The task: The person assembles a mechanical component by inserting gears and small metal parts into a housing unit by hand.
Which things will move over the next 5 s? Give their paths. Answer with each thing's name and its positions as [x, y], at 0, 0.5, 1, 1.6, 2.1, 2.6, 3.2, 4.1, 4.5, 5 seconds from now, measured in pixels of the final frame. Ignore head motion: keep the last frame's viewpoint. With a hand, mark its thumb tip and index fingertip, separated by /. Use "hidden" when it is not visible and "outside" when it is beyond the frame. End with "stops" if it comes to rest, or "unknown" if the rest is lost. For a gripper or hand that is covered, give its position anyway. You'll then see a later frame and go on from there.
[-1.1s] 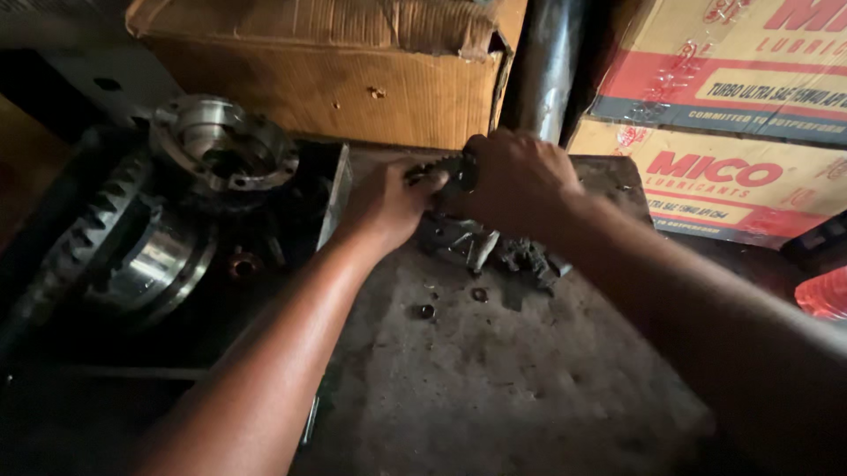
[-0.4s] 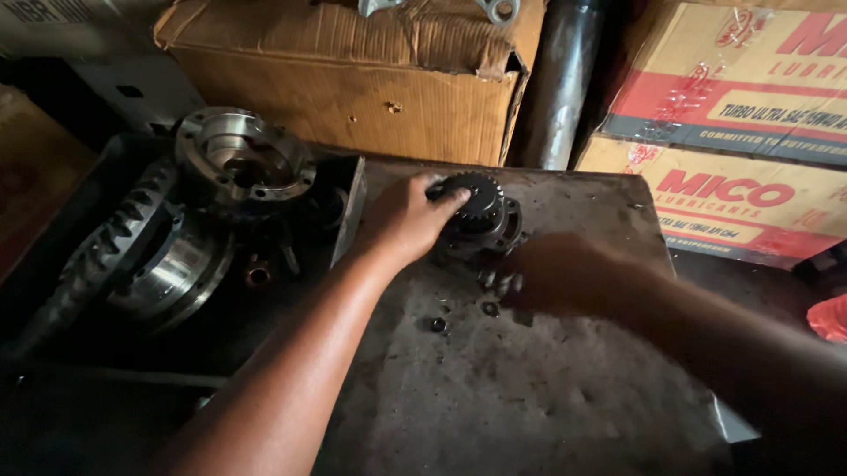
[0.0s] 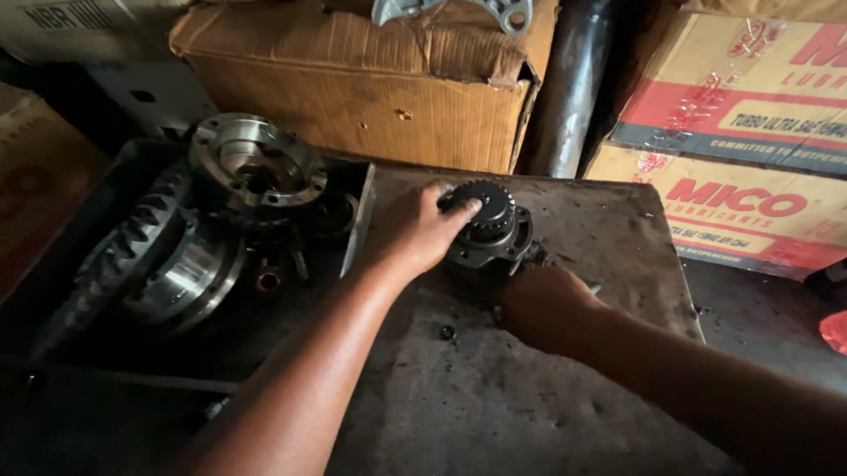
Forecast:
dark greasy rag: [535, 255] [542, 262] [568, 181] [505, 135] [503, 159] [513, 146] [507, 161] [498, 181] [484, 180] [455, 170]
left hand: [477, 203]/[454, 190] [475, 205]/[456, 186] [514, 185]/[491, 149] [492, 153]/[491, 145] [490, 185]/[486, 165] [492, 164]/[479, 158] [438, 183]/[403, 201] [495, 200]/[480, 182] [483, 198]/[473, 184] [465, 192]/[462, 183]
right hand: [515, 318]/[514, 310] [544, 268]/[539, 242] [572, 174]/[561, 178] [543, 150]/[523, 147] [528, 168]/[501, 177] [531, 145]/[496, 157] [533, 163]/[520, 169] [530, 161]/[528, 160] [498, 184]/[498, 179] [502, 173]/[497, 171]

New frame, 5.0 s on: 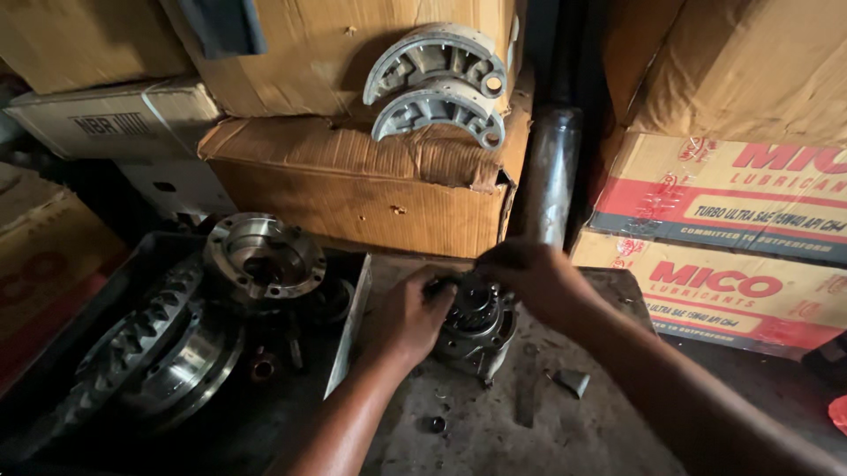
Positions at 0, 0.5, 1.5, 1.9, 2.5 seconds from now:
left hand: [452, 286]/[450, 277] [461, 290]/[455, 273] [472, 295]/[461, 277] stops
right hand: [485, 267]/[481, 264] [482, 278]/[481, 272] [438, 427]/[440, 409] [475, 329]/[463, 310] [499, 411]/[506, 400]

